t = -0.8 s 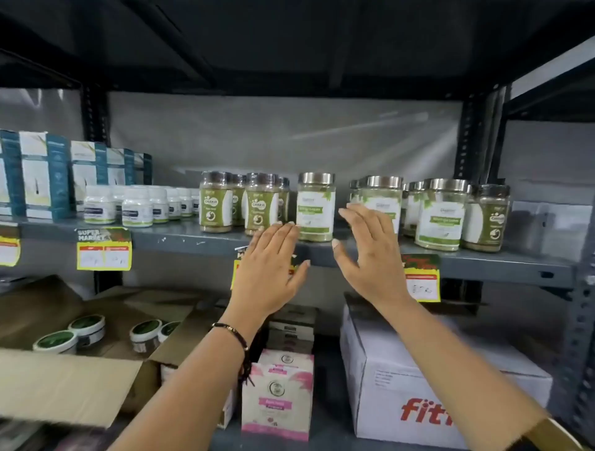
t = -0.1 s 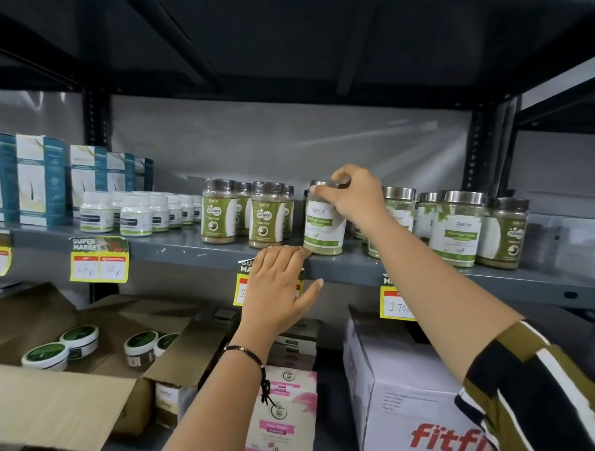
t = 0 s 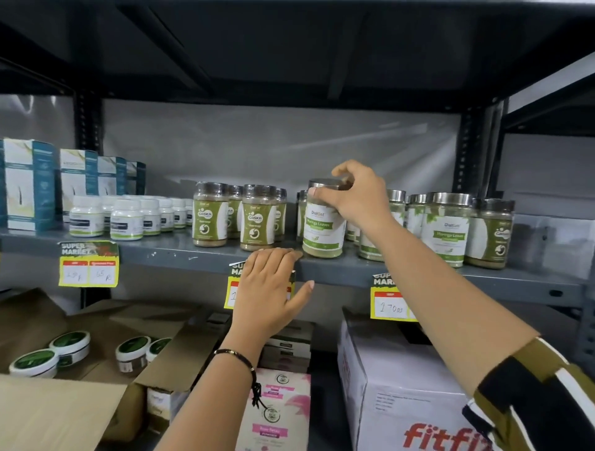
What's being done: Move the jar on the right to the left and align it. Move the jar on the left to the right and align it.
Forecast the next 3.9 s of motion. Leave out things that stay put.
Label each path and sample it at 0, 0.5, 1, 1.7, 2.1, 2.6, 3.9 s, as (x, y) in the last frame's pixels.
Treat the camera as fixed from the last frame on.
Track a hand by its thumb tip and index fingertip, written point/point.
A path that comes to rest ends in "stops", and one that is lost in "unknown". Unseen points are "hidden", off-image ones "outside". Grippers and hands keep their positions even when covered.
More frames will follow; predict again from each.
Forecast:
white-and-green label jar with silver lid: (324, 219) (566, 234) (546, 240) (544, 240) (544, 240) (544, 240) (508, 235)
olive-green label jar with dark lid: (491, 233) (491, 233) (491, 233) (490, 233) (389, 217) (308, 222) (310, 221)
right hand: (310, 185)/(330, 171) (518, 186)/(545, 179) (553, 207)/(550, 207) (484, 221)/(504, 215) (375, 177)/(389, 173) (287, 189)/(303, 185) (484, 252)/(533, 252)

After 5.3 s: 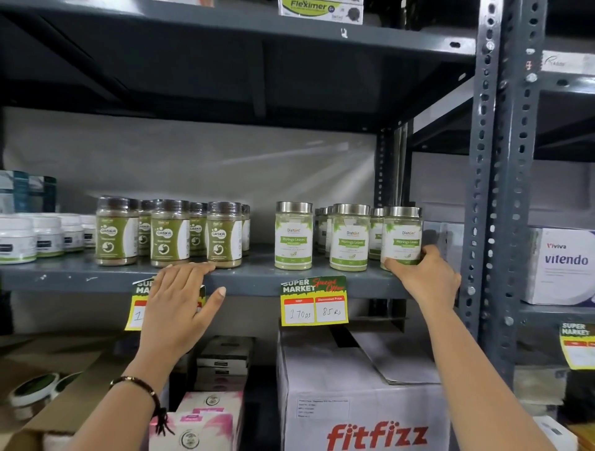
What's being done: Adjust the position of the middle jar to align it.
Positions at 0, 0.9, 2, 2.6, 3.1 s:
left hand: (222, 287)/(211, 273) (215, 289)/(213, 273) (214, 292)/(210, 270) (175, 298)/(177, 263) (174, 295)/(175, 263)
right hand: (387, 258)/(419, 251) (316, 229)/(332, 220) (336, 252)/(363, 249) (213, 246)/(242, 237) (204, 251)/(237, 242)

